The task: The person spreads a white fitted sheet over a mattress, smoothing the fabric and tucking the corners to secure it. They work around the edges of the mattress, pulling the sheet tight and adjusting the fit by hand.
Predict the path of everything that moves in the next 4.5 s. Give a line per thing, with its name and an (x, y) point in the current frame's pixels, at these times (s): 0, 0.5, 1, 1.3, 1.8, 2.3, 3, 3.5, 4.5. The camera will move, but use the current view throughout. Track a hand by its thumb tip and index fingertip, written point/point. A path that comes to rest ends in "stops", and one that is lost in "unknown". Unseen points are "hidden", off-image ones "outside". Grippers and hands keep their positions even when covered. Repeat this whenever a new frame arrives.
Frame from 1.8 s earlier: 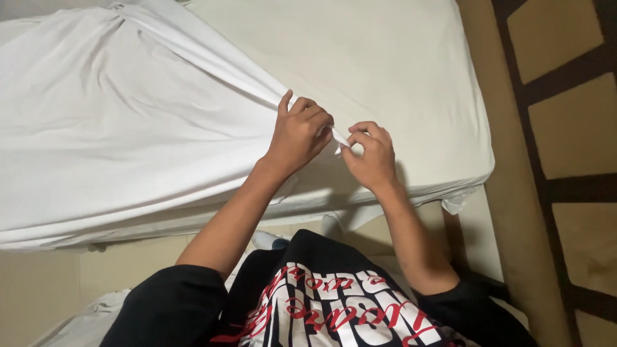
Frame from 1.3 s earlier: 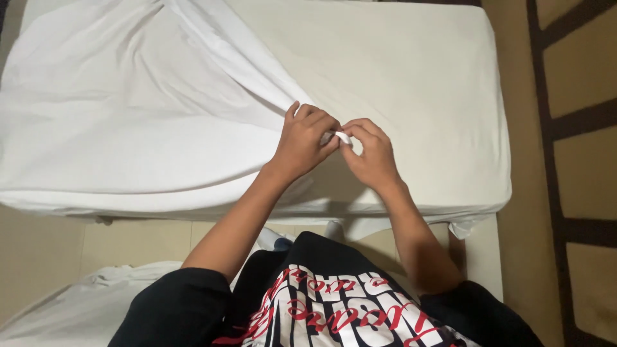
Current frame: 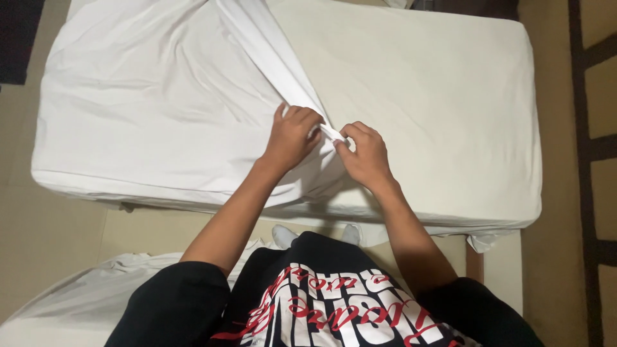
white bed sheet: (169, 106) (187, 102) (191, 107) (185, 103) (178, 110) (172, 110) (177, 105) (202, 105) (189, 106)
left hand: (317, 134)/(319, 123) (349, 132)/(353, 127) (366, 146)/(371, 138) (364, 149)/(367, 140) (336, 139)/(341, 128) (324, 134)/(326, 129) (343, 136)/(344, 132) (392, 148)/(394, 144) (343, 130)/(346, 123)
right hand: (337, 142)/(342, 140) (378, 151)/(384, 150) (381, 164)/(385, 158) (365, 160)/(372, 144) (364, 156)/(366, 144) (335, 151)/(348, 128) (363, 145)/(367, 141) (408, 161)/(416, 159) (400, 155)/(408, 155)

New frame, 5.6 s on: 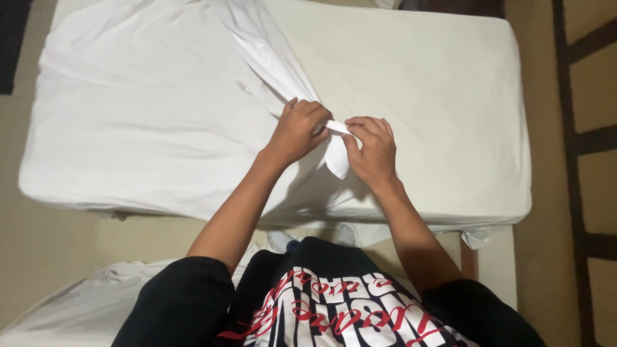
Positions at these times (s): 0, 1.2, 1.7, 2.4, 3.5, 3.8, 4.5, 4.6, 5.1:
white bed sheet: (164, 111) (214, 109) (171, 111) (171, 112) (180, 105) (195, 102) (227, 87) (230, 81) (222, 101)
left hand: (325, 132)/(327, 121) (387, 141)/(390, 132) (349, 137)/(350, 130) (323, 127)/(324, 116) (335, 126)/(338, 120) (358, 129)/(360, 122) (373, 132)/(377, 124) (371, 135)/(376, 127) (339, 128)/(342, 121)
right hand: (348, 136)/(347, 132) (418, 154)/(420, 153) (359, 146)/(361, 143) (368, 150)/(372, 147) (363, 135)/(365, 132) (384, 139)/(387, 137) (397, 142)/(403, 141) (397, 142)/(401, 140) (389, 146)/(393, 145)

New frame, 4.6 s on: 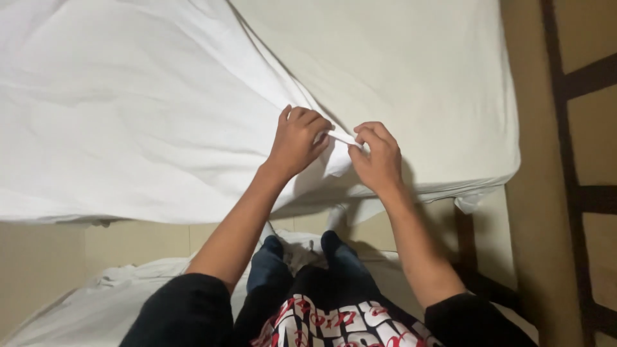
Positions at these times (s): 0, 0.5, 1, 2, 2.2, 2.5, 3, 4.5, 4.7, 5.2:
white bed sheet: (140, 111) (141, 133) (138, 144) (119, 145) (115, 148) (108, 144) (111, 146) (156, 138) (158, 136) (142, 153)
left hand: (325, 140)/(328, 130) (292, 133)/(293, 125) (285, 144)/(287, 136) (269, 140)/(268, 131) (260, 138)/(259, 119) (251, 130)/(252, 120) (251, 137)/(253, 132) (301, 114)/(304, 115) (300, 120)/(303, 117) (264, 158)/(249, 132)
right hand: (354, 146)/(358, 143) (347, 148)/(351, 148) (330, 159)/(333, 154) (289, 152)/(290, 147) (287, 153)/(288, 150) (281, 157)/(283, 154) (286, 175)/(292, 159) (348, 142)/(348, 137) (345, 144)/(345, 140) (302, 160)/(314, 124)

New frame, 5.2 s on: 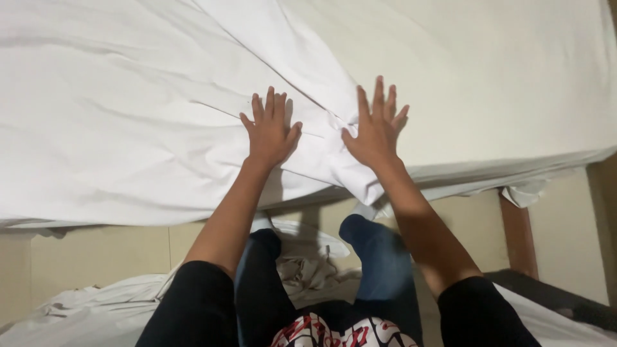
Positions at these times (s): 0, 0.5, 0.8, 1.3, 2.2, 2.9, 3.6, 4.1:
white bed sheet: (164, 116) (162, 116) (164, 117) (164, 122) (184, 115) (170, 121) stops
left hand: (299, 127)/(283, 95) (291, 128)/(278, 100) (291, 130)/(277, 101) (291, 134)/(278, 104) (290, 129)/(280, 99) stops
right hand: (344, 131)/(361, 87) (325, 128)/(333, 94) (326, 128)/(333, 94) (326, 131)/(334, 99) (326, 126)/(335, 94) (324, 122)/(331, 91) stops

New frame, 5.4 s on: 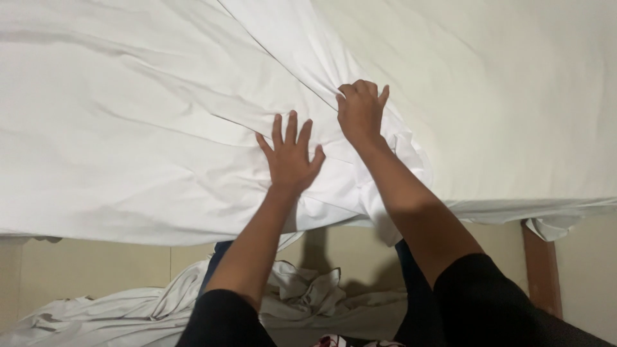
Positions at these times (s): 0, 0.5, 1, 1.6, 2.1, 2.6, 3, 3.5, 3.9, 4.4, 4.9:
white bed sheet: (188, 125) (200, 116) (227, 104) (210, 121) (181, 124) (197, 112) (220, 110) (273, 110) (267, 114) (219, 121) (206, 110)
left hand: (320, 148)/(309, 122) (322, 86)/(322, 67) (391, 88)/(393, 80) (364, 108)/(368, 86) (315, 113)/(323, 89) (343, 100)/(346, 68) (370, 86)/(375, 77) (454, 101)/(466, 86) (423, 105)/(438, 76) (346, 109)/(347, 70) (325, 106)/(321, 77)
right hand: (339, 99)/(341, 90) (341, 87)/(346, 94) (408, 98)/(414, 103) (411, 112)/(414, 89) (363, 108)/(362, 107) (376, 95)/(380, 95) (405, 97)/(409, 96) (506, 105)/(510, 107) (484, 113)/(488, 115) (380, 98)/(391, 65) (375, 88)/(386, 55)

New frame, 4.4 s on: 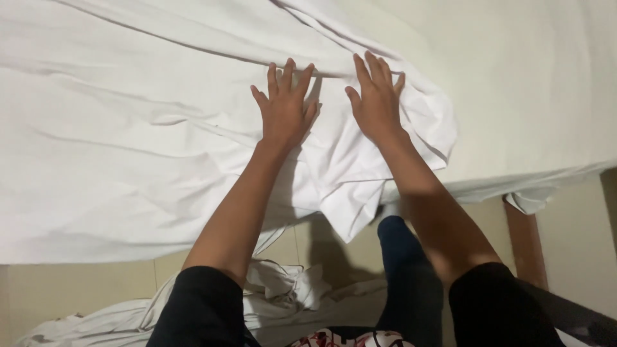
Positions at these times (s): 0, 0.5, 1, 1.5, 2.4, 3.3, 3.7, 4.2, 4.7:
white bed sheet: (183, 130) (170, 119) (168, 108) (172, 115) (157, 94) (151, 86) (151, 85) (151, 87) (156, 93)
left hand: (316, 106)/(310, 65) (294, 104)/(286, 75) (294, 107)/(286, 79) stops
right hand: (349, 91)/(356, 56) (345, 81)/(352, 46) (330, 99)/(330, 74) (327, 100)/(327, 69) stops

